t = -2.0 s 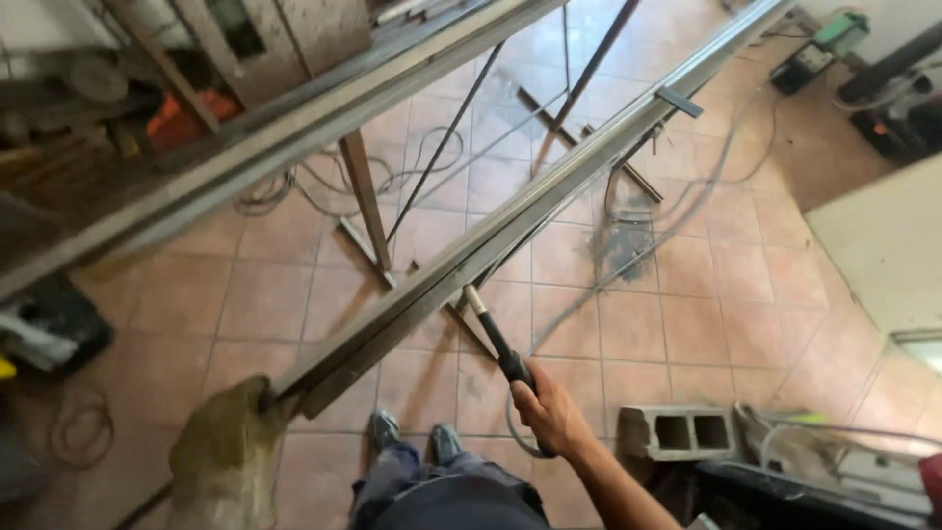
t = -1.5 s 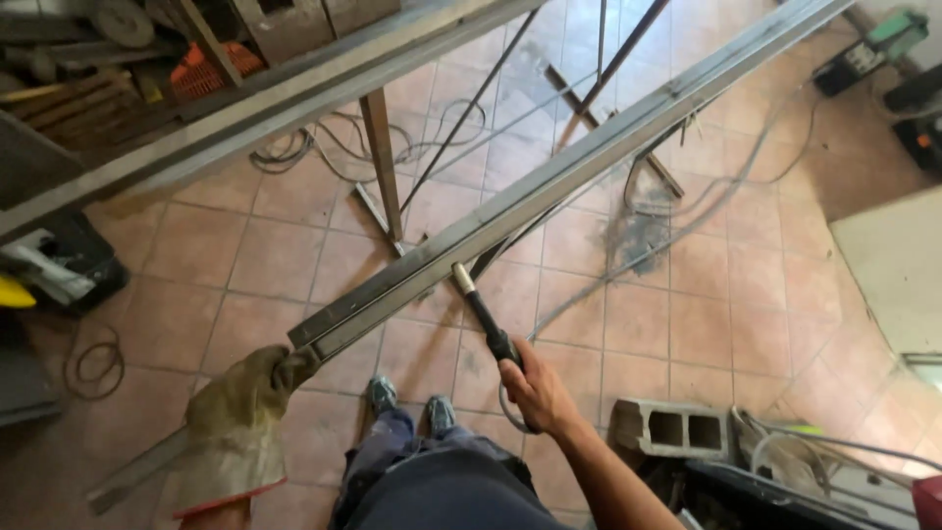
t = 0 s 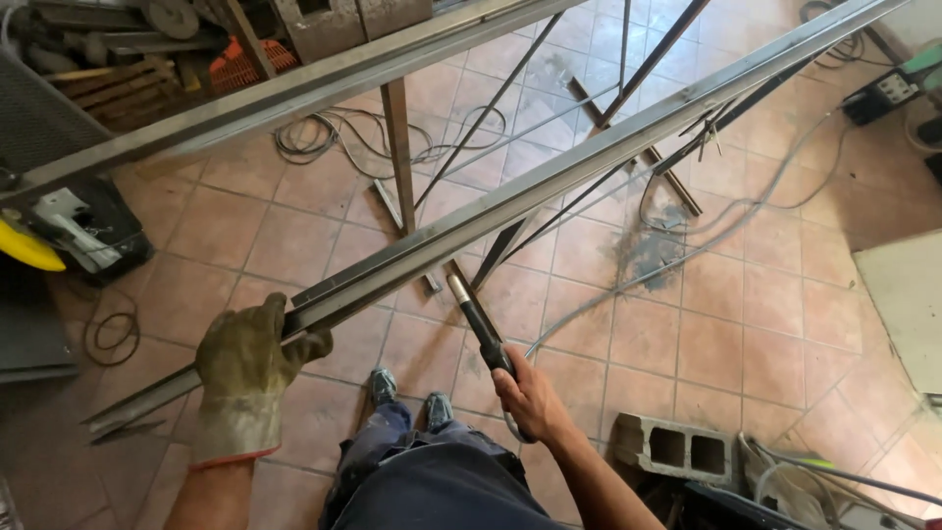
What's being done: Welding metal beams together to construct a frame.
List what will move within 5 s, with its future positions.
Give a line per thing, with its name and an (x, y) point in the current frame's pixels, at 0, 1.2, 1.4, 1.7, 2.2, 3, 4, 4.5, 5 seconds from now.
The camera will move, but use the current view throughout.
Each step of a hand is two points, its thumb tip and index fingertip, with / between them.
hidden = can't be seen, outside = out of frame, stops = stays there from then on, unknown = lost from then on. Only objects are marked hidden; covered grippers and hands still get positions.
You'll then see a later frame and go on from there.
black MIG welding torch: (490, 344) (451, 354) (420, 355) (404, 366) (432, 388) (454, 374) (415, 237) (394, 226) (384, 221)
long steel beam with small tabs: (508, 209) (406, 258) (402, 265) (465, 226) (499, 210) (552, 183) (528, 188) (540, 175) (545, 167)
left hand: (310, 338)/(279, 314) (280, 361)/(261, 327) (241, 349)/(232, 325) (253, 336)/(250, 337) (254, 366)/(258, 355) (267, 350)/(271, 319) (226, 373)/(258, 370) (268, 356)/(269, 344) (266, 356)/(271, 348)
right hand: (494, 367)/(492, 364) (463, 374)/(458, 366) (430, 374)/(429, 370) (420, 393)/(415, 376) (438, 414)/(438, 397) (464, 398)/(460, 382) (408, 271)/(414, 233) (404, 260)/(412, 230) (403, 259)/(403, 232)

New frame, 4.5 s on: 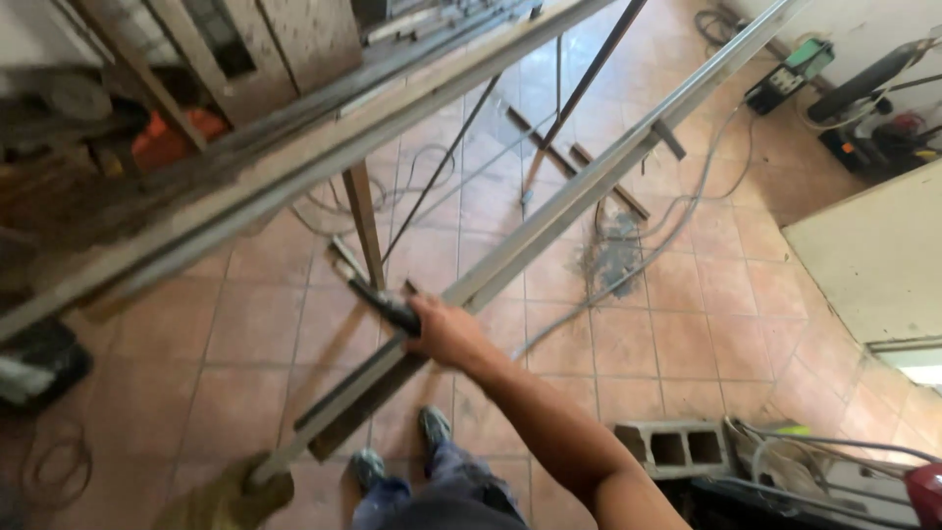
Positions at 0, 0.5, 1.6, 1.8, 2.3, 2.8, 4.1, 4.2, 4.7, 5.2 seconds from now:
black MIG welding torch: (390, 309) (381, 308) (388, 303) (393, 305) (397, 309) (412, 335) outside outside outside outside
long steel beam with small tabs: (530, 238) (532, 231) (534, 232) (531, 234) (530, 235) (483, 287) (288, 435) (302, 433) (315, 431) (315, 431)
left hand: (285, 484)/(280, 465) (281, 482)/(282, 468) (283, 461)/(275, 476) (279, 464)/(270, 480) (274, 471)/(268, 474) (296, 487)/(249, 453) outside outside outside outside
right hand: (407, 343)/(408, 310) (407, 344)/(402, 316) (403, 341)/(400, 304) (405, 345)/(402, 303) (405, 347)/(403, 302) (401, 371)/(407, 328) outside outside outside outside

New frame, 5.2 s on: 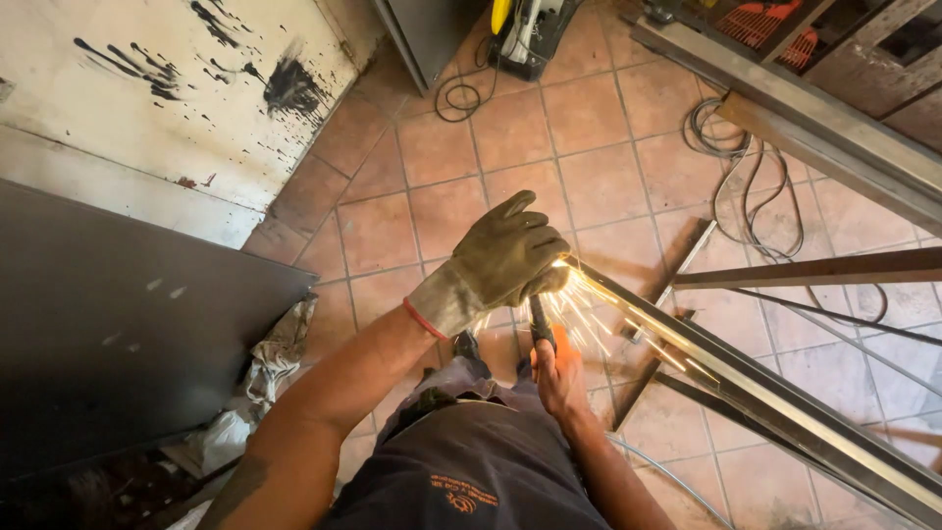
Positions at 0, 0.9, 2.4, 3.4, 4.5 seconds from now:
left hand: (567, 262)/(545, 253) (502, 206)/(515, 196) (525, 250)/(522, 243) (575, 270)/(561, 251) (572, 259)/(564, 230)
right hand: (539, 337)/(534, 361) (538, 347)/(535, 340) (531, 350)/(536, 332) (529, 347)/(536, 349) (527, 348)/(536, 336)

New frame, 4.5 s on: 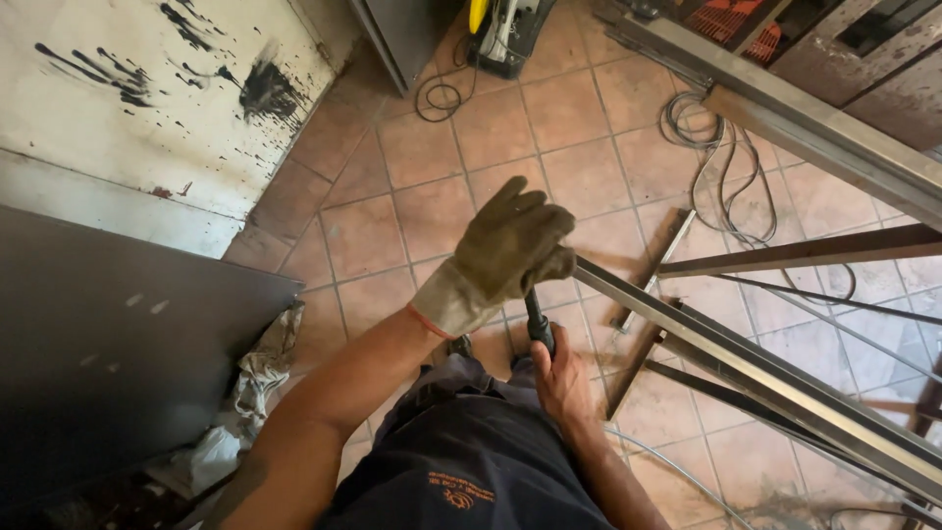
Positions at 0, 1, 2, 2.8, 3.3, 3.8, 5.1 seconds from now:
black MIG welding torch: (537, 324) (550, 351) (419, 298) (424, 286) stops
left hand: (579, 254)/(570, 225) (490, 172)/(466, 191) (492, 178)/(519, 186) (499, 191)/(519, 188) (484, 191)/(511, 189) (475, 246)/(517, 235) (469, 271)/(508, 247)
right hand: (532, 344)/(539, 331) (549, 378)/(552, 351) (398, 309)/(433, 311) (401, 293)/(436, 299) (402, 290)/(437, 298) stops

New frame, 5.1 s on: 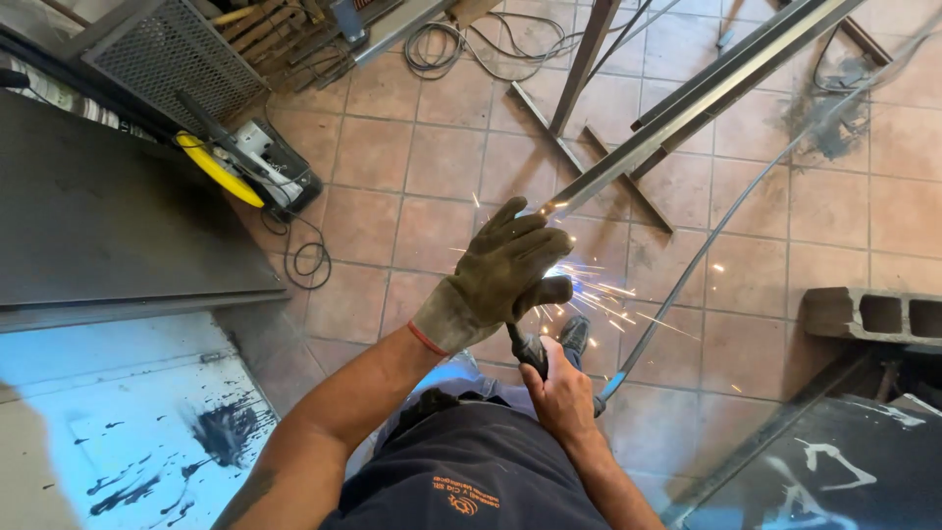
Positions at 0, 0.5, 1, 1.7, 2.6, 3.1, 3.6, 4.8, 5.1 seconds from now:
black MIG welding torch: (524, 346) (523, 345) (525, 343) (524, 343) (525, 344) (525, 344) (543, 348) outside outside
left hand: (585, 288)/(575, 241) (460, 193)/(502, 205) (584, 275)/(572, 232) (576, 279)/(567, 239) (495, 212)/(505, 189) (571, 273)/(561, 244) (553, 250)/(552, 232) outside outside
right hand: (519, 367)/(541, 336) (522, 368)/(540, 339) (523, 363)/(542, 336) (521, 365)/(542, 338) (524, 366)/(541, 338) (526, 365)/(543, 341) (546, 368)/(559, 337) outside outside

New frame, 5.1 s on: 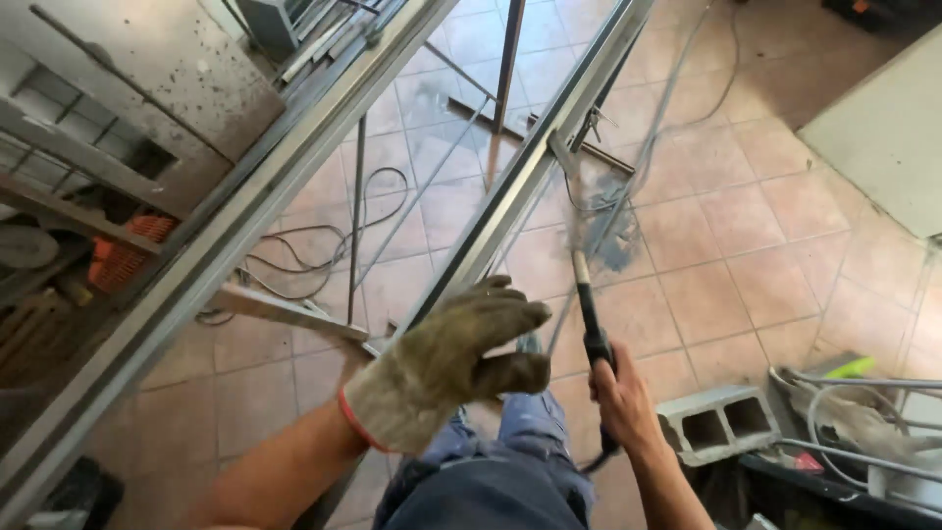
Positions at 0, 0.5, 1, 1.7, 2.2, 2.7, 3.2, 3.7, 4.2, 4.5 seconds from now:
black MIG welding torch: (595, 337) (568, 223) (554, 234) (560, 228) stops
left hand: (545, 364)/(547, 305) (531, 106)/(536, 93) (539, 59)/(554, 46) (620, 113)/(613, 83) (629, 126)/(612, 108) (630, 119)/(616, 105) (632, 114)/(615, 103) (611, 125)/(608, 91) (572, 42)/(577, 35) (634, 113)/(616, 97)
right hand: (598, 355)/(594, 342) (569, 238)/(576, 231) (554, 248)/(564, 238) (561, 241)/(567, 233) (561, 242)/(569, 240) (561, 243)/(572, 243) (563, 241)/(570, 234) (567, 238)/(570, 226) (562, 246)/(565, 237) (563, 236)/(571, 237)

